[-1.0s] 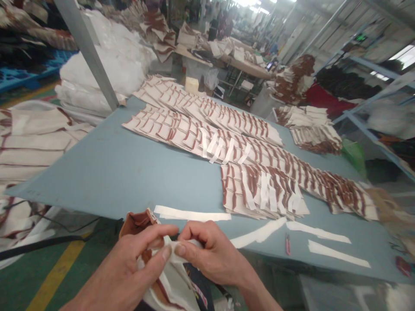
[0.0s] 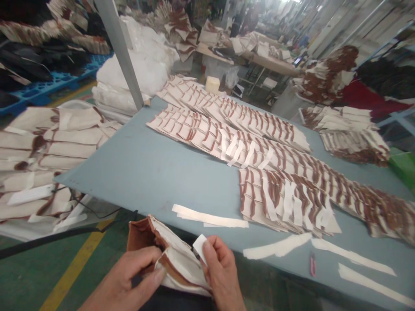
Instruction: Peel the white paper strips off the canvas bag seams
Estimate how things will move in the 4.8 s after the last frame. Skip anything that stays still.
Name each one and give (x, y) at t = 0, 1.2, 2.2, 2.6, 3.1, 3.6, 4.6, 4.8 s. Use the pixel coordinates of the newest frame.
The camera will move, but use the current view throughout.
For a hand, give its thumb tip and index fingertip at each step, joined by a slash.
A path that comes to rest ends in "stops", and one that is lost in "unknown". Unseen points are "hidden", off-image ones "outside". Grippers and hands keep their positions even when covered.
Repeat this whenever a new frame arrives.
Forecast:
cream canvas bag with brown lining: (170, 257) (176, 242) (178, 234) (176, 232) (174, 231) (180, 242) (174, 253) (175, 251)
white paper strip: (200, 247) (196, 235) (196, 231) (194, 231) (187, 234) (194, 259) (184, 282) (184, 279)
right hand: (205, 240)/(202, 259) (201, 231)/(206, 247) (199, 226)/(202, 242) (195, 224)/(197, 238) (189, 222)/(193, 233) (185, 227)/(193, 239) (189, 249)/(204, 248) (191, 245)/(201, 249)

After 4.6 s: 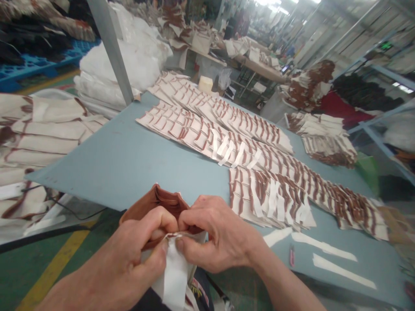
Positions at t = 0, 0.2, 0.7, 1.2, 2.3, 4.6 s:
cream canvas bag with brown lining: (165, 249) (166, 247) (177, 246) (179, 246) (182, 255) (181, 310)
white paper strip: (175, 276) (175, 274) (173, 271) (183, 270) (171, 308) outside
left hand: (172, 235)/(169, 252) (165, 235)/(170, 245) (166, 240)/(180, 240) (160, 237)/(173, 237) (172, 275)/(153, 287) (153, 277)/(126, 287)
right hand: (180, 244)/(196, 242) (182, 241)/(192, 244) (181, 246)/(184, 244) (196, 245)/(191, 250) (189, 278)/(191, 284) (228, 277)/(224, 294)

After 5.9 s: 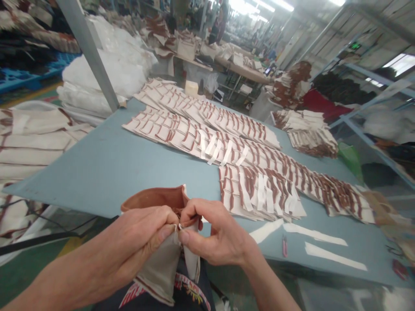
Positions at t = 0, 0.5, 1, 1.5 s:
cream canvas bag with brown lining: (164, 251) (164, 242) (165, 235) (166, 229)
left hand: (164, 228)/(169, 244) (172, 213)/(166, 234) (174, 209)/(170, 230) (173, 205)/(182, 210)
right hand: (180, 234)/(187, 233) (172, 223)/(183, 225) (183, 216)/(185, 216) (181, 209)/(186, 208)

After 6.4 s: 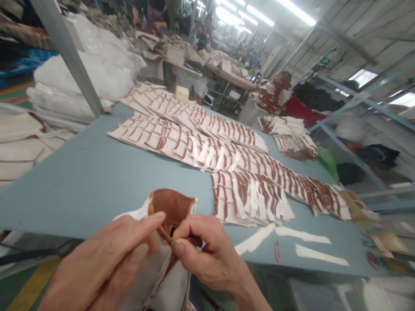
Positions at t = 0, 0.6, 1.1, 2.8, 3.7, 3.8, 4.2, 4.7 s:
cream canvas bag with brown lining: (162, 259) (164, 270) (154, 273) (148, 285) (171, 276) (170, 275) (158, 290) (162, 304)
right hand: (166, 246)/(180, 261) (174, 249)/(175, 273) (177, 252)/(172, 264) (183, 260)/(196, 247) (166, 255)/(183, 251) (163, 255)/(181, 249) (135, 297)/(170, 261) (164, 273)/(174, 276)

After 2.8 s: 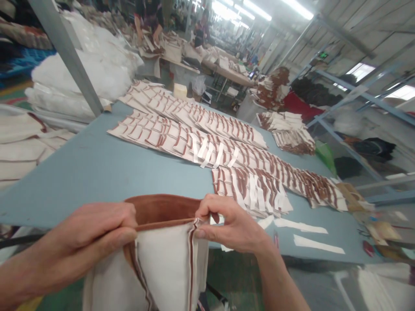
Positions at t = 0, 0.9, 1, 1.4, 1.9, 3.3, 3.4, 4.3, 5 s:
cream canvas bag with brown lining: (156, 259) (176, 252) (175, 251) (165, 262) (169, 275) (176, 269) (175, 268) (172, 264) (162, 263)
left hand: (131, 231)/(115, 250) (166, 224)/(167, 239) (166, 223)/(165, 239) (153, 235)/(151, 256) (162, 253)/(154, 266) (162, 239)/(153, 258) (161, 238)/(155, 259) unknown
right hand: (187, 236)/(197, 229) (171, 235)/(186, 232) (168, 234)/(184, 230) (147, 264)/(175, 240) (169, 250)/(179, 252) (176, 240)/(180, 246) (177, 239)/(181, 244) (173, 231)/(173, 236) (166, 240)/(172, 244)

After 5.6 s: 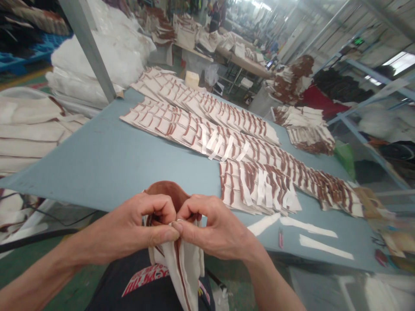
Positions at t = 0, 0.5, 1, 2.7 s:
cream canvas bag with brown lining: (176, 247) (181, 251) (183, 253) (197, 246)
left hand: (175, 230)/(157, 235) (167, 222)/(166, 236) (164, 223)/(161, 239) unknown
right hand: (175, 226)/(183, 235) (183, 228)/(184, 231) (183, 230)/(186, 234) (181, 209)/(191, 223)

